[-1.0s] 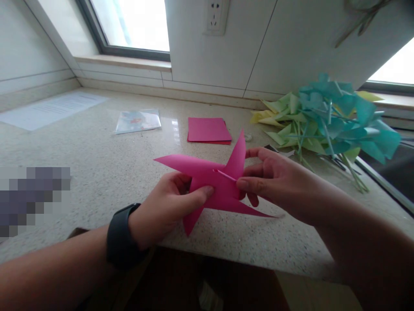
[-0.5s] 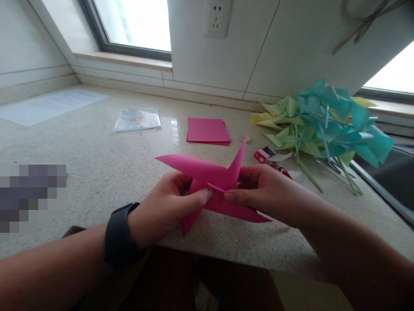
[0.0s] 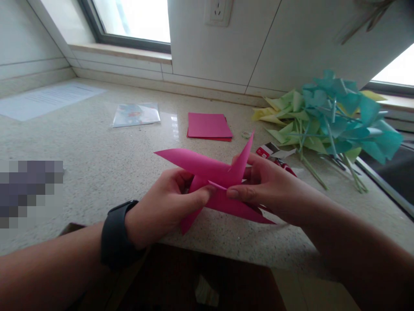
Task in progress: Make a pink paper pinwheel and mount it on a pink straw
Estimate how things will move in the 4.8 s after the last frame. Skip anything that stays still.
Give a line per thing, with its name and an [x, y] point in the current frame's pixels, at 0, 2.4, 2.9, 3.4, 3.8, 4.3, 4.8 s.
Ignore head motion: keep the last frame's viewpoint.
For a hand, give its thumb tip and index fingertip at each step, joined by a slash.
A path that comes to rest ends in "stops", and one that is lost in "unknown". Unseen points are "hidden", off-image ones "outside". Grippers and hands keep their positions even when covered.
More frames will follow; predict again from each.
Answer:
pink paper pinwheel: [215, 181] [221, 195] [221, 194] [217, 189] [219, 191] [217, 191] [212, 186]
pink straw: [221, 187] hidden hidden [219, 205] [221, 206] [220, 203] [219, 200]
left hand: [218, 190]/[222, 186] [206, 209]/[216, 197] [206, 211]/[215, 199] [207, 188]/[206, 181] [208, 206]/[211, 196] [207, 207]/[209, 194] [202, 213]/[203, 197]

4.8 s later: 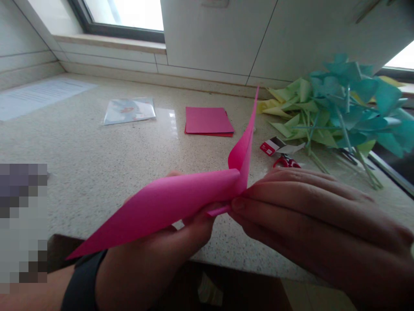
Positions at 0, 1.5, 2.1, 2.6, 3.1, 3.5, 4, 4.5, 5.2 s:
pink paper pinwheel: [212, 190] [208, 184] [209, 183] [208, 182] [206, 181] [210, 187] [218, 194] stops
pink straw: [221, 210] [218, 198] [217, 197] [217, 195] [217, 195] [221, 200] [226, 208] stops
left hand: [202, 221]/[202, 202] [223, 197]/[224, 180] [221, 202]/[222, 204] [222, 197]/[220, 204] [221, 196]/[217, 199] [218, 203]/[220, 180] [218, 211]/[230, 191] [219, 212]/[232, 195] [215, 209]/[222, 203]
right hand: [257, 218]/[231, 217] [233, 205]/[227, 206] [229, 205]/[225, 206] [229, 201]/[225, 202] [233, 197]/[231, 201] [228, 201]/[223, 169] [228, 214]/[222, 205] [233, 219]/[225, 208] [230, 217]/[228, 213]

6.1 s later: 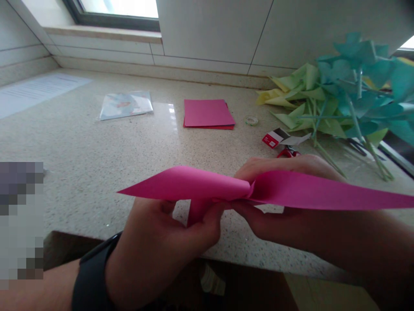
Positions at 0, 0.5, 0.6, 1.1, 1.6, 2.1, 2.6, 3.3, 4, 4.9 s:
pink paper pinwheel: [221, 189] [223, 191] [223, 190] [223, 194] [221, 190] [212, 183] [214, 184] [215, 183] [206, 169] [199, 145]
pink straw: [226, 202] [228, 204] [229, 204] [227, 204] [226, 204] [226, 197] [228, 198] [229, 186] [230, 175] [229, 155]
left hand: [215, 204]/[224, 196] [216, 206]/[224, 199] [215, 205]/[223, 198] [220, 206]/[227, 198] [214, 209]/[224, 208] [216, 200]/[211, 203] [224, 200]/[217, 203] [222, 202]/[214, 205] [211, 173]/[207, 179] [203, 161]/[203, 150]
right hand: [236, 217]/[230, 207] [236, 226]/[233, 207] [234, 223]/[233, 208] [235, 221]/[232, 213] [238, 217]/[237, 217] [234, 204]/[229, 192] [232, 210]/[233, 203] [233, 209]/[242, 210] [239, 180]/[239, 162] [252, 164]/[247, 164]

